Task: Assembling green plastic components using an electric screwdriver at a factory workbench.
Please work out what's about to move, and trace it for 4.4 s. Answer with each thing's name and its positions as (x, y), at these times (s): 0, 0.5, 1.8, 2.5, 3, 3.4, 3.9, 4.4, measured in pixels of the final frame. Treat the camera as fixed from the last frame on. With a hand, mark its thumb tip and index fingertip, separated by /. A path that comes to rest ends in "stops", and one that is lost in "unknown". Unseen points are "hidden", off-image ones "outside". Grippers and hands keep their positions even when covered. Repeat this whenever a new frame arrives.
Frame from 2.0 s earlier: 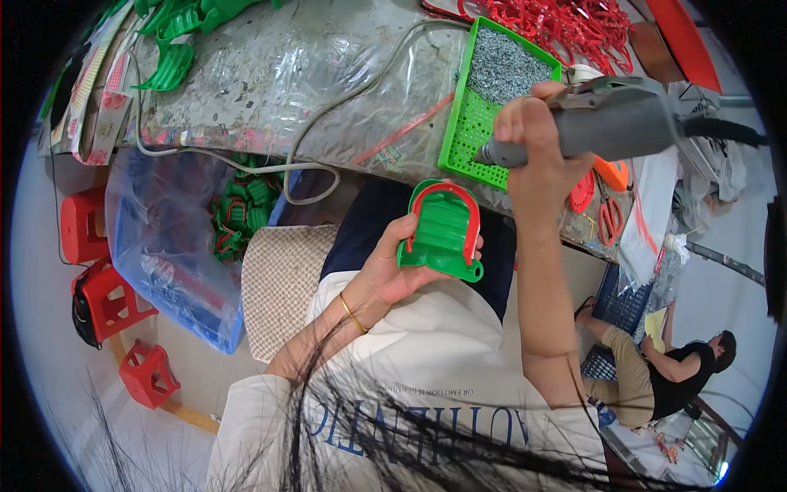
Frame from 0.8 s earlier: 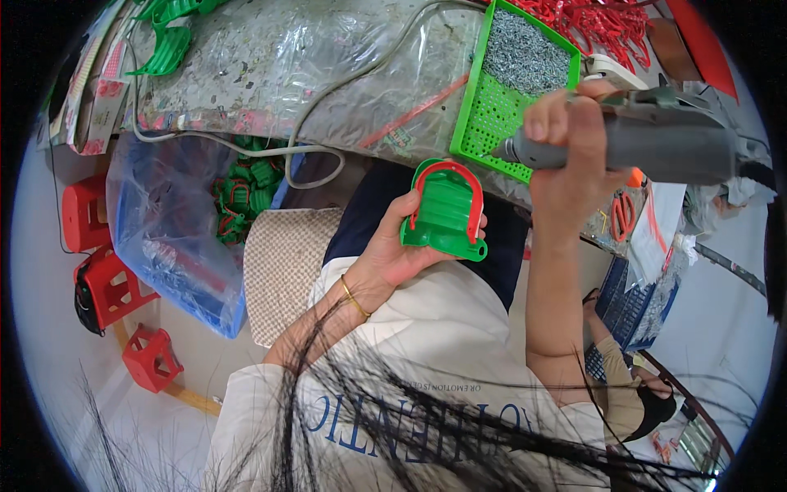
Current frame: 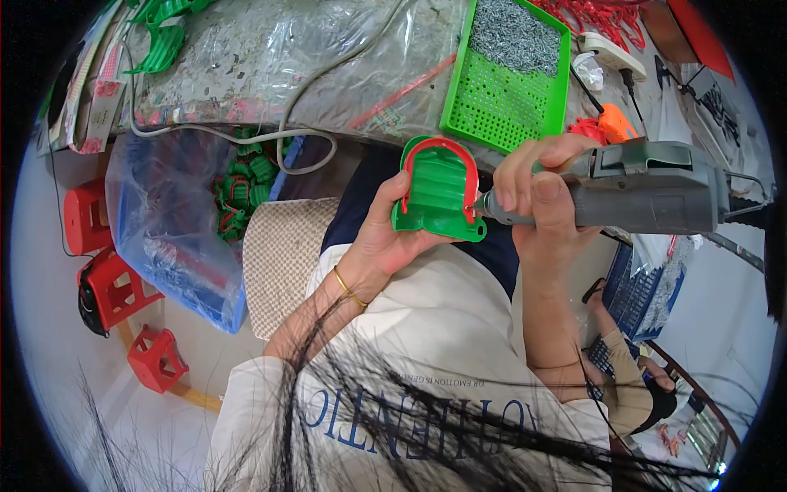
grey electric screwdriver: (621, 194) (745, 207) (620, 92) (576, 148) (541, 213) (712, 115) hidden hidden
green plastic jaw with red teeth attached: (439, 191) (435, 197) (437, 188) (433, 201) (428, 204) (286, 196) hidden hidden
left hand: (398, 167)/(452, 165) (408, 174)/(458, 174) (399, 159)/(454, 155) (411, 159)/(458, 159) (408, 164)/(450, 160) (247, 195)/(305, 157) (188, 179)/(174, 166) (162, 72)/(157, 68)
right hand: (533, 174)/(545, 146) (623, 225)/(613, 156) (547, 66)/(558, 57) (456, 138)/(475, 102) (447, 174)/(467, 126) (740, 145)/(682, 40) (702, 79)/(671, 33) (707, 139)/(703, 111)

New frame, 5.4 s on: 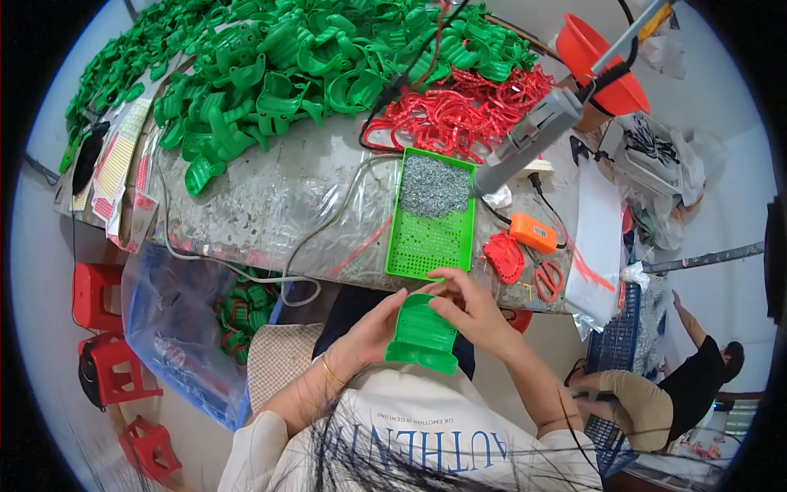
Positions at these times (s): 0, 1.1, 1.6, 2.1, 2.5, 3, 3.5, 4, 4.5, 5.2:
green plastic jaw shell: (424, 333) (391, 321) (388, 303) (406, 312) (414, 308) (407, 288) (405, 305) (417, 322) (432, 318) (427, 324)
red U-shaped teeth strip: hidden hidden (521, 200) (532, 289) (407, 286) (406, 267) (397, 282) (410, 307) (451, 309) (438, 311)
left hand: (406, 291)/(436, 291) (365, 295)/(401, 283) (362, 275)/(401, 265) (378, 279)/(420, 275) (391, 287)/(424, 281) (383, 287)/(393, 251) (374, 298)/(390, 267) (384, 315)/(407, 285) (411, 316)/(424, 282) (415, 333)/(419, 284)
right hand: (436, 303)/(434, 277) (508, 141)/(510, 136) (537, 181)/(533, 174) (502, 253)/(501, 247) (418, 283)/(419, 255) (432, 287)/(437, 270) (429, 289)/(432, 275) (438, 315)/(442, 307) (464, 313)/(463, 301) (451, 313)/(452, 305)

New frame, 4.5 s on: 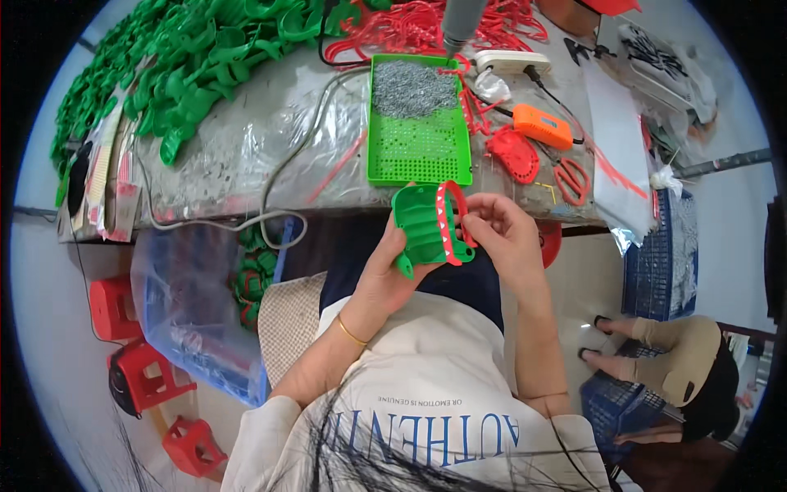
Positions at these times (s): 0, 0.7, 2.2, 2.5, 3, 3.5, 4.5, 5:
grey electric screwdriver: (462, 18) (462, 18) (462, 18) (462, 18) (462, 18) (462, 18) outside outside
green plastic jaw shell: (427, 228) (421, 235) (409, 245) (405, 242) (398, 235) (397, 233) (386, 228) (404, 237)
red U-shaped teeth strip: (450, 215) (437, 224) (407, 212) (403, 209) (396, 203) (395, 202) (384, 195) (402, 204)
left hand: (395, 226)/(413, 192) (403, 245)/(408, 193) (375, 239)/(415, 206) (372, 236)/(411, 204) (366, 228)/(416, 212) (363, 224)/(416, 215) (352, 221)/(409, 209) (365, 225)/(423, 216)
right hand: (467, 218)/(463, 204) (454, 223)/(454, 214) (480, 179)/(484, 162) (483, 85)/(483, 74) (456, 73)/(456, 68) (494, 73)/(494, 73) (491, 5)/outside (513, 24)/outside

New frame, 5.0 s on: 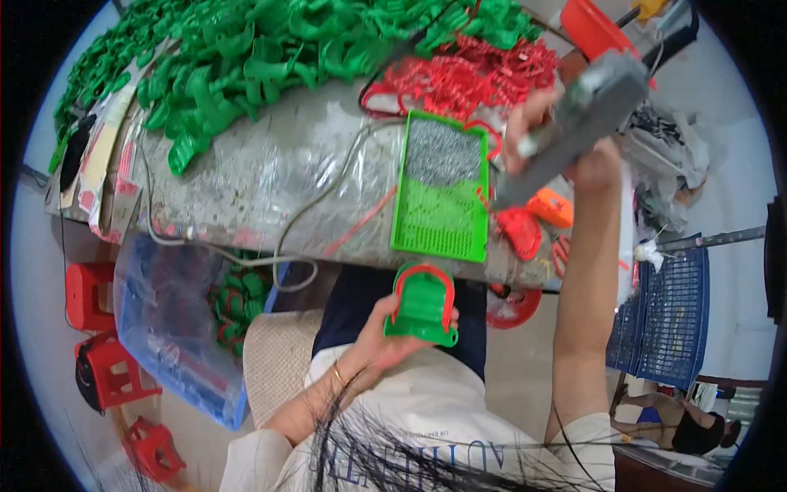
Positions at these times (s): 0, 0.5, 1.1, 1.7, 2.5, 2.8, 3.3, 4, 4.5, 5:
grey electric screwdriver: (578, 125) (611, 180) (512, 167) (497, 172) (529, 195) (517, 211) (518, 246) (497, 165) (493, 168) (505, 172)
green plastic jaw shell: (423, 304) (424, 308) (418, 302) (416, 300) (413, 297) (413, 299) (413, 302) (412, 300) stops
red U-shaped teeth strip: (425, 273) (427, 278) (417, 271) (415, 269) (412, 266) (412, 268) (412, 270) (412, 268) stops
right hand: (592, 171)/(524, 102) (604, 228)/(579, 180) (458, 167)/(465, 156) (450, 171)/(457, 163) (465, 190)/(470, 170) (450, 212)/(454, 194) (449, 234)/(455, 213) (444, 168)/(449, 157) (440, 171)/(446, 162) (450, 169)/(454, 156)

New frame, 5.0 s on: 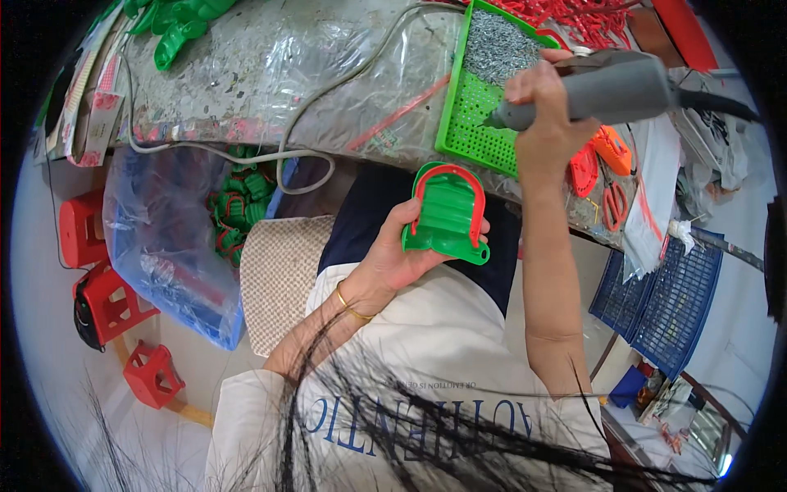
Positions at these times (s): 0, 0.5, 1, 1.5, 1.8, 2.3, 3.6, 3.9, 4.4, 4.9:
grey electric screwdriver: (590, 92) (617, 199) (611, 205) (604, 259) (642, 136) (566, 85) (609, 136) (581, 163) (575, 170) (585, 161)
green plastic jaw shell: (448, 214) (441, 212) (445, 217) (448, 227) (452, 223) (442, 218) (442, 211) (436, 223) (436, 228) (446, 238)
red U-shaped teeth strip: (450, 173) (444, 172) (446, 176) (453, 187) (458, 184) (448, 180) (443, 170) (424, 180) (424, 187) (427, 206)
left hand: (415, 194)/(470, 194) (406, 194)/(462, 189) (407, 199)/(461, 192) (411, 210)/(460, 201) (421, 206)/(468, 205) (408, 193)/(465, 199) (403, 179)/(465, 184) (405, 183)/(456, 179) (409, 187)/(453, 182) (419, 187)/(460, 185)
right hand: (534, 66)/(539, 54) (557, 188)/(556, 159) (546, 193)/(546, 173) (559, 243)/(571, 213) (592, 113)/(597, 92) (518, 67)/(527, 59) (533, 115)/(533, 85) (475, 167)/(476, 128) (455, 176)/(460, 145) (460, 201)/(458, 178)

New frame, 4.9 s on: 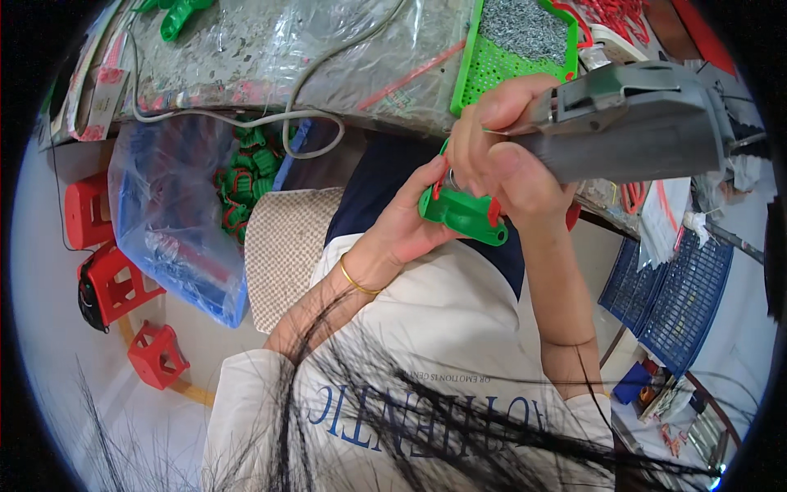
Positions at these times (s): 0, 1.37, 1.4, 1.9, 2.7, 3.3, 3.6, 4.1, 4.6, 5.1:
green plastic jaw shell: (462, 207) (240, 181) (242, 175) hidden hidden hidden hidden hidden hidden hidden
green plastic jaw shell: (180, 17) (180, 17) (180, 17) (180, 17) (221, 30) (239, 35) (257, 30) (217, 45) (504, 206) (510, 196)
red U-shaped teeth strip: hidden (565, 104) (568, 103) (593, 116) (558, 117) (517, 118) (506, 115) (533, 153) (533, 181) (507, 178)
green plastic jaw shell: hidden hidden hidden hidden outside (334, 0) stops
green plastic jaw shell: hidden hidden hidden hidden outside outside (433, 34) stops
left hand: (434, 151)/(477, 152) (239, 186)/(227, 182) (235, 183)/(223, 178) (239, 10)/outside outside outside (244, 38)/(236, 8) (193, 49)/(189, 41) (521, 186)/(520, 161) (525, 137)/(520, 127)
right hand: (483, 151)/(480, 127) (567, 118)/(572, 111) (570, 118)/(575, 111) (618, 153)/(616, 135) (579, 151)/(575, 143) (542, 154)/(535, 145) (531, 151)/(525, 141) (564, 176)/(568, 149) (568, 172)/(567, 160) (551, 165)/(548, 157)

